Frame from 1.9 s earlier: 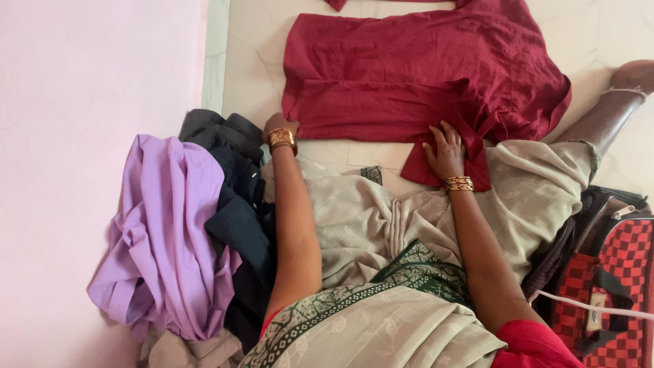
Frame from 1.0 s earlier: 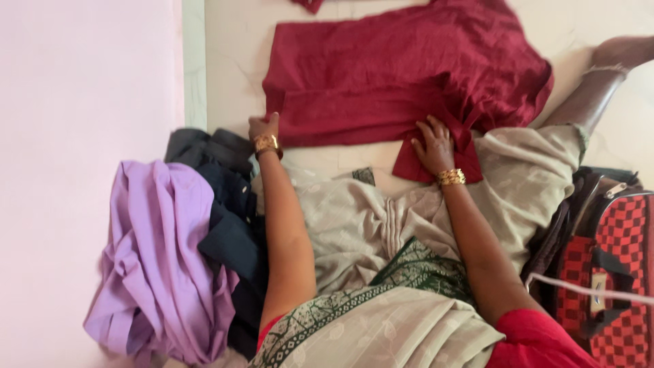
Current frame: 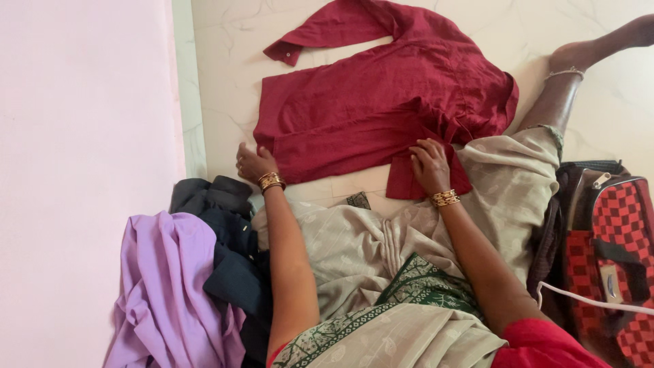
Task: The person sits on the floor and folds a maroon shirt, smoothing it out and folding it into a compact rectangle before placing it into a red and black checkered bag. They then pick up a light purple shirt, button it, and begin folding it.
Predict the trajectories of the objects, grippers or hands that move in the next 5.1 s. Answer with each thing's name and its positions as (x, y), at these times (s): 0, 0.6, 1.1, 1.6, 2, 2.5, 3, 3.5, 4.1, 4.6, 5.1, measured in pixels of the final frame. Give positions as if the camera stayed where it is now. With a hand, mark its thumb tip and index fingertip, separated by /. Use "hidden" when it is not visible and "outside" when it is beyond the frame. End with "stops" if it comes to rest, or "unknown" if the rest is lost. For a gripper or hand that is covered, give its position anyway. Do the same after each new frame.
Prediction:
maroon long-sleeved shirt: (386, 107) (389, 107) (393, 104) (392, 103) (389, 112) (390, 101) (383, 94) (382, 96) (388, 128) (385, 140) (383, 133)
left hand: (261, 149)/(241, 144) (327, 151)/(308, 133) (331, 152)/(310, 133) (336, 160)/(311, 135) (336, 173)/(313, 141) (306, 107)/(300, 104) (280, 66)/(287, 44) (264, 72)/(266, 70) (270, 131)/(271, 134) (283, 157)/(277, 158) (289, 145)/(280, 143)
right hand: (414, 157)/(413, 148) (436, 171)/(436, 157) (471, 153)/(472, 152) (419, 103)/(433, 85) (421, 121)/(435, 101) (417, 60)/(420, 55) (400, 29)/(391, 23) (423, 25)/(423, 15) (424, 124)/(433, 102) (422, 139)/(418, 124) (387, 86)/(394, 68)

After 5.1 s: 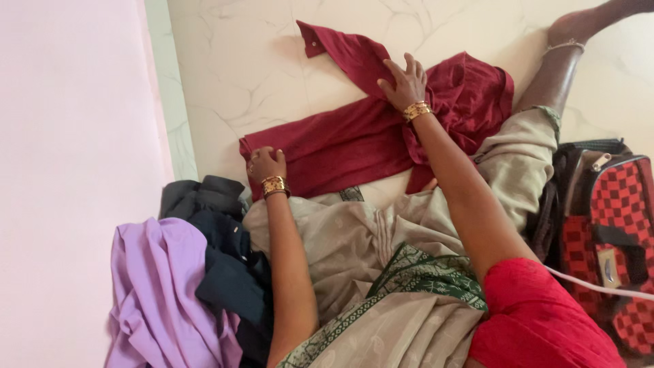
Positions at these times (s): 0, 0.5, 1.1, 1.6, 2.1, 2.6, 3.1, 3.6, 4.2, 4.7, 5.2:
maroon long-sleeved shirt: (380, 133) (377, 129) (381, 133) (371, 133) (369, 137) (363, 135) (369, 139) (374, 131) (365, 93) (370, 102) (376, 100)
left hand: (280, 152)/(270, 150) (280, 143)/(274, 143) (355, 120)/(331, 95) (216, 141)/(225, 126) (260, 152)/(244, 155) (229, 140)/(231, 132) (246, 151)/(239, 147) (301, 148)/(270, 141) (302, 121)/(276, 106) (310, 144)/(291, 131) (344, 161)/(331, 145)
right hand: (381, 82)/(388, 62) (350, 162)/(349, 158) (402, 149)/(397, 145) (398, 147)/(394, 142) (407, 140)/(408, 136) (410, 146)/(417, 129) (407, 147)/(411, 138) (389, 140)/(397, 117) (377, 96)/(383, 71) (420, 133)/(425, 115) (465, 129)/(467, 112)

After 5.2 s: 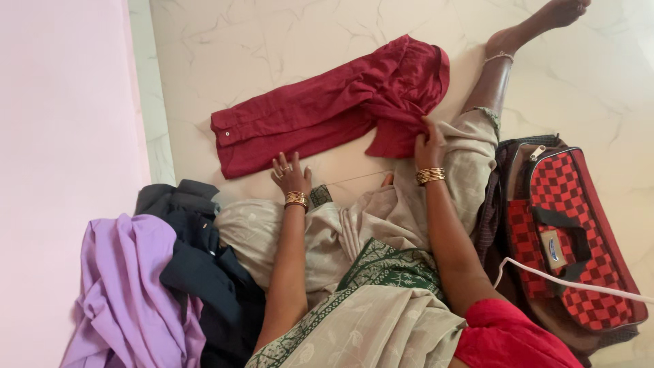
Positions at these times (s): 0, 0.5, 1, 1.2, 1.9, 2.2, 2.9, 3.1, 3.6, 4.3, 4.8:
maroon long-sleeved shirt: (335, 106) (333, 108) (334, 108) (340, 105) (339, 105) (336, 102) (329, 97) (326, 97) (335, 96) (342, 103) (337, 89)
left hand: (308, 168)/(295, 152) (320, 178)/(308, 159) (324, 178)/(313, 157) (377, 173)/(365, 150) (349, 143)/(347, 139) (327, 156)/(320, 151) (291, 130)/(291, 120) (280, 125)/(283, 116) (280, 182)/(267, 160) (199, 146)/(198, 142) (227, 153)/(222, 145)
right hand: (422, 134)/(423, 118) (438, 122)/(437, 118) (427, 137)/(432, 106) (416, 133)/(424, 111) (411, 124)/(412, 117) (402, 130)/(402, 124) (398, 132)/(397, 126) (395, 122)/(394, 113) (406, 103)/(402, 98) (430, 82)/(428, 83) (432, 81)/(430, 79)

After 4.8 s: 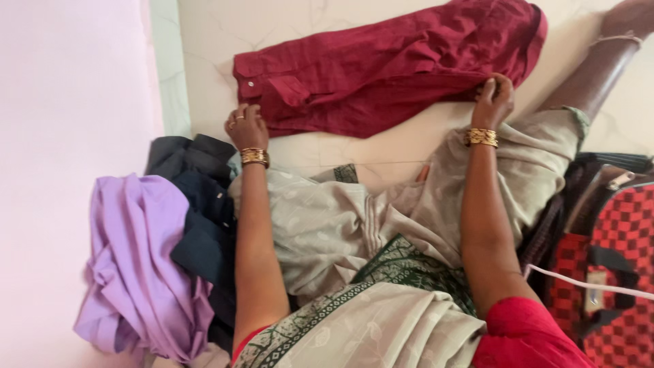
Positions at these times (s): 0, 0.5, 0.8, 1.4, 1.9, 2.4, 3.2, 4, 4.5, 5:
maroon long-sleeved shirt: (388, 72) (380, 71) (378, 71) (373, 78) (378, 68) (381, 62) (380, 68) (380, 77) (375, 89) (375, 90)
left hand: (262, 120)/(258, 110) (283, 106)/(284, 101) (254, 101)/(247, 102) (267, 104)/(243, 88) (248, 108)/(237, 112) (265, 105)/(241, 85) (245, 100)/(243, 94) (277, 116)/(263, 100) (278, 138)/(266, 110) (268, 129)/(265, 112)
right hand: (491, 81)/(490, 78) (482, 85)/(481, 81) (486, 76)/(485, 72) (439, 73)/(447, 54) (485, 91)/(496, 77) (457, 99)/(476, 78) (456, 100)/(475, 82) (472, 103)/(471, 96) (432, 119)/(443, 107) (459, 112)/(462, 113)

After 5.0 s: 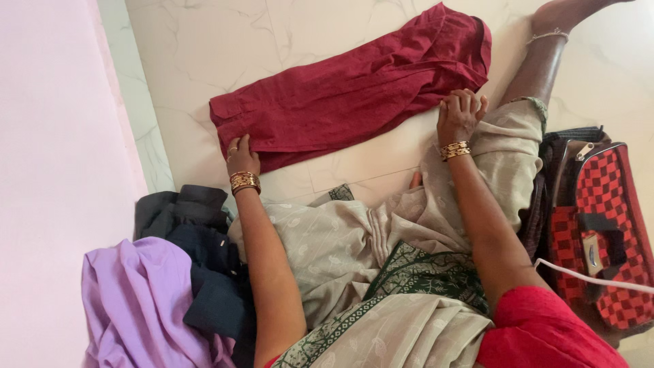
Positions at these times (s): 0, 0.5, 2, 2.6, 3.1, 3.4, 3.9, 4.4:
maroon long-sleeved shirt: (353, 94) (353, 97) (354, 92) (354, 91) (359, 99) (362, 94) (376, 115) (369, 120)
left hand: (252, 152)/(247, 135) (249, 140)/(249, 135) (255, 153)/(245, 137) (243, 150)/(240, 132) (300, 128)/(274, 112) (293, 129)/(263, 114) (304, 144)/(273, 134) (403, 105)/(391, 78)
right hand: (440, 102)/(443, 102) (361, 138)/(369, 124) (367, 113)/(365, 103) (391, 121)/(385, 120) (351, 113)/(352, 87) (401, 90)/(412, 63) (413, 116)/(426, 92) (412, 117)/(425, 92)

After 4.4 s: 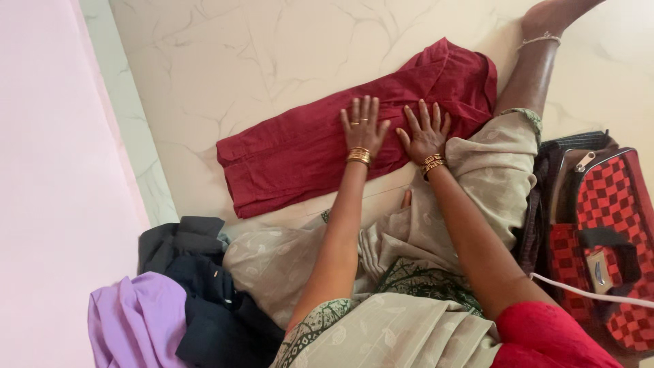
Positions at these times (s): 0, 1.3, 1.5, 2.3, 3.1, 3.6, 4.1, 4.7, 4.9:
maroon long-sleeved shirt: (358, 135) (361, 122) (361, 123) (359, 118) (347, 121) (347, 129) (349, 127) (354, 124) (357, 121)
left hand: (389, 120)/(375, 96) (250, 140)/(227, 127) (250, 141)/(223, 134) (279, 146)/(257, 134) (273, 157)/(247, 154) (262, 182)/(238, 204) (248, 173)/(243, 198) (238, 164)/(225, 177) (238, 158)/(225, 170)
right hand: (398, 130)/(407, 106) (397, 120)/(408, 97) (399, 121)/(408, 98) (369, 97)/(375, 73) (389, 122)/(396, 99) (380, 151)/(386, 128) (382, 159)/(387, 136) (389, 160)/(393, 137) (390, 157)/(395, 134)

